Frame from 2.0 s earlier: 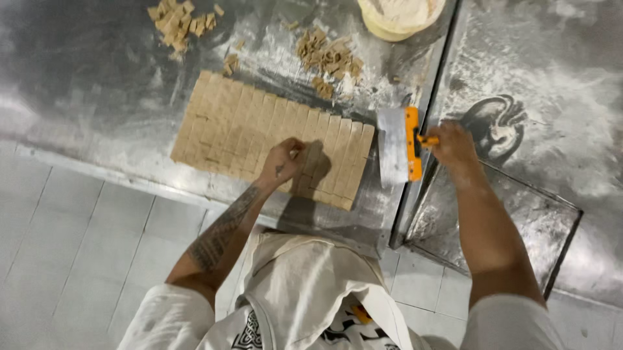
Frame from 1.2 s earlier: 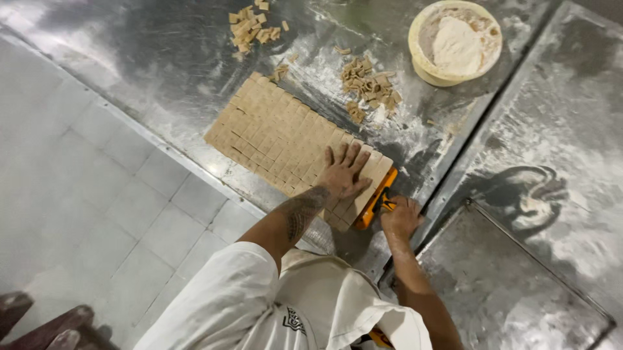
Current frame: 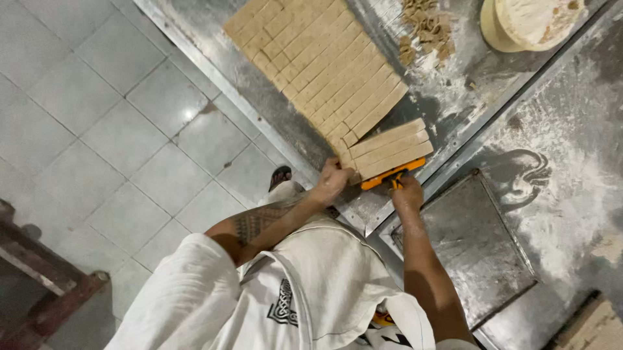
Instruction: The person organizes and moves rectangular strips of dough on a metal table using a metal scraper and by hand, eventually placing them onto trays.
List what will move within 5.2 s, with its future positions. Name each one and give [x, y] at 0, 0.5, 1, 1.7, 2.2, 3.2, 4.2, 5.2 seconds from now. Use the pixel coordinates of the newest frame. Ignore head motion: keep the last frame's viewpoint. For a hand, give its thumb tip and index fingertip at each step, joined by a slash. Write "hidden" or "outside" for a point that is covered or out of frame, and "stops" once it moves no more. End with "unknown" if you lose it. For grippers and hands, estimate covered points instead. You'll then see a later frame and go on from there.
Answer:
metal scraper with orange handle: [393, 174] [392, 184] [371, 174] [452, 197] [453, 196] [497, 236] [415, 144] [384, 143]
block of dough strips: [389, 152] [379, 163] [362, 154] [457, 178] [462, 176] [492, 189] [449, 212] [449, 212]
block of dough strips: [361, 104] [361, 104] [361, 104] [361, 104] [361, 104] [361, 104] [361, 104] [366, 127]
left hand: [350, 171]/[340, 161] [322, 171]/[313, 167] [311, 166]/[321, 169] [398, 178]/[398, 180] [402, 192]/[391, 183] [469, 188]/[461, 161] [323, 103]/[319, 84] [377, 127]/[386, 96]
right hand: [390, 190]/[401, 181] [394, 200]/[401, 190] [378, 184]/[383, 175] [460, 212]/[462, 203] [463, 206]/[465, 199] [512, 256]/[511, 245] [436, 154]/[434, 145] [386, 157]/[395, 148]

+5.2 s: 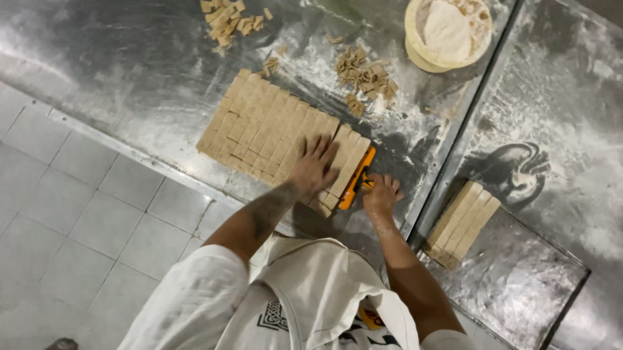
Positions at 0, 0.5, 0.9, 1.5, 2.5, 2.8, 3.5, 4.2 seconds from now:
metal scraper with orange handle: [357, 178] [349, 179] [349, 200] [328, 190] [397, 222] [484, 240] [477, 207] [481, 205]
block of dough strips: [339, 167] [333, 165] [337, 180] [310, 174] [376, 205] [463, 222] [459, 198] [466, 197]
left hand: [339, 171]/[337, 141] [311, 199]/[309, 169] [300, 215]/[298, 189] [286, 211]/[286, 204] [340, 231]/[346, 228] [423, 249]/[431, 248] [428, 232]/[429, 232] [430, 234]/[425, 229]
right hand: [365, 190]/[370, 179] [355, 190]/[361, 180] [351, 212]/[359, 202] [336, 203]/[337, 188] [404, 238]/[409, 221] [490, 257]/[497, 240] [488, 219]/[489, 206] [495, 216]/[493, 204]

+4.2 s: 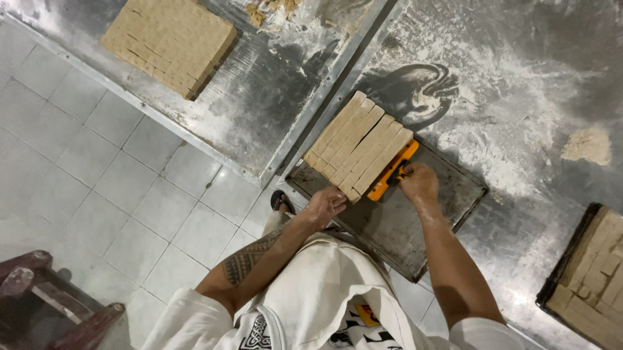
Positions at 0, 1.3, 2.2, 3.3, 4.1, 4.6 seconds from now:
metal scraper with orange handle: [393, 170] [401, 179] [386, 167] [282, 111] [243, 131] [249, 129]
block of dough strips: [374, 158] [382, 171] [396, 211] stops
block of dough strips: [200, 57] [200, 57] [200, 57] [200, 57] [254, 125] [255, 119]
left hand: [339, 194]/[341, 190] [393, 170]/[400, 138] [313, 163]/[310, 150] [167, 135]/[169, 128] [218, 112]/[214, 76] [196, 139]/[192, 109]
right hand: [404, 182]/[406, 170] [409, 186]/[410, 181] [377, 163]/[376, 165] [296, 117]/[294, 105] [253, 142]/[254, 130] [254, 140]/[259, 130]

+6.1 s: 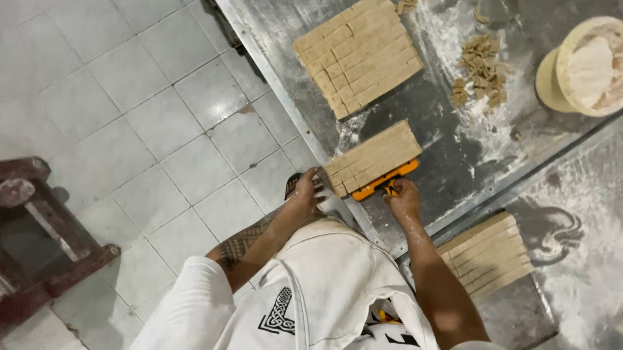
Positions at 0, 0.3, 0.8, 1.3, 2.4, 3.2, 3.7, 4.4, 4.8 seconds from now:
metal scraper with orange handle: [386, 181] [383, 184] [449, 241] [521, 342] [542, 295] [595, 304] [444, 150] [398, 144] [397, 140]
block of dough strips: [372, 158] [372, 163] [454, 220] [521, 323] [537, 287] [536, 316] stops
block of dough strips: [368, 76] [368, 76] [368, 76] [368, 76] [368, 76] [368, 76] [368, 76] [379, 128] [384, 118]
left hand: [315, 169]/[320, 174] [323, 175]/[333, 179] [405, 224]/[406, 220] [471, 325]/[475, 328] [553, 285]/[585, 266] [490, 197]/[481, 165] [394, 116]/[384, 94] [405, 120]/[417, 88] [398, 121]/[411, 92]
right hand: [385, 194]/[394, 183] [383, 200]/[393, 189] [443, 251]/[456, 245] outside/[531, 349] [547, 305]/[547, 299] [597, 297]/[600, 292] [454, 159]/[455, 152] [402, 155]/[411, 144] [396, 153]/[406, 144]

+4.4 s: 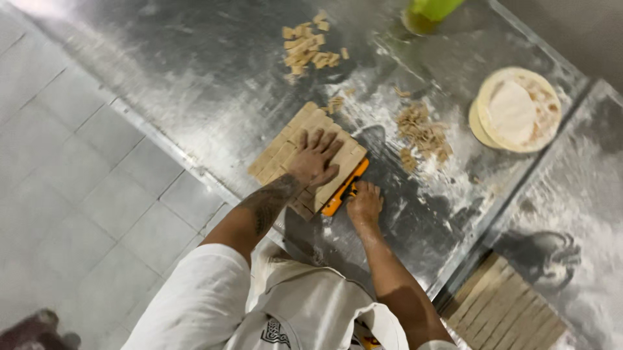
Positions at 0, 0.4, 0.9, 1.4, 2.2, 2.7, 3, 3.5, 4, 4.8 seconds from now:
metal scraper with orange handle: [346, 188] [344, 185] [349, 182] [345, 182] [349, 192] [347, 197] [347, 200] [347, 202] [347, 203] [345, 208]
block of dough strips: [326, 178] [328, 169] [330, 169] [331, 165] [333, 175] [328, 182] [331, 184] [331, 186] [331, 188] [328, 193]
left hand: [339, 167]/[341, 139] [331, 170]/[336, 143] [341, 162]/[340, 136] [309, 187]/[311, 159] [301, 203]/[300, 199] [279, 198]/[276, 190] [286, 199]/[283, 199] [289, 163]/[286, 162] [285, 162]/[278, 161] [286, 214]/[301, 214]
right hand: [353, 197]/[357, 185] [347, 196]/[353, 186] [354, 188]/[358, 179] [348, 193]/[355, 183] [351, 207]/[358, 193] [352, 208]/[357, 195] [351, 210]/[357, 198] [354, 213]/[358, 200] [353, 213]/[356, 199] [349, 221]/[354, 207]

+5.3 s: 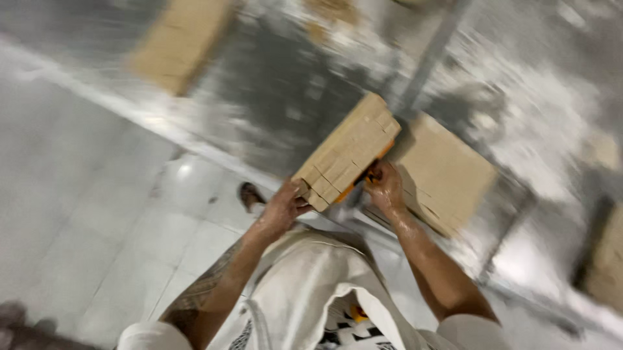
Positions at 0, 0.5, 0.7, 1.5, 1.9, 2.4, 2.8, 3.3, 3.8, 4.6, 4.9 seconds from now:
metal scraper with orange handle: [366, 172] [533, 256] [525, 244] [509, 211] [514, 210] [552, 226] [527, 196] [554, 244] [555, 269] stops
block of dough strips: [347, 153] [507, 233] [495, 226] [476, 200] [478, 200] [483, 200] [476, 190] stops
left hand: [298, 178]/[304, 171] [469, 265]/[473, 263] [474, 259]/[474, 262] [464, 247]/[457, 238] [522, 198]/[531, 165] [532, 197]/[521, 164] [451, 226]/[450, 220] [455, 231]/[452, 227] [449, 210]/[451, 206] [462, 230]/[469, 220] [459, 228]/[472, 217]
right hand: [367, 181]/[374, 169] [535, 272]/[543, 260] [529, 258]/[535, 247] [513, 223]/[519, 212] [513, 217]/[516, 207] [574, 234]/[564, 222] [532, 195]/[532, 196] [566, 261]/[569, 247] [565, 289]/[568, 277] stops

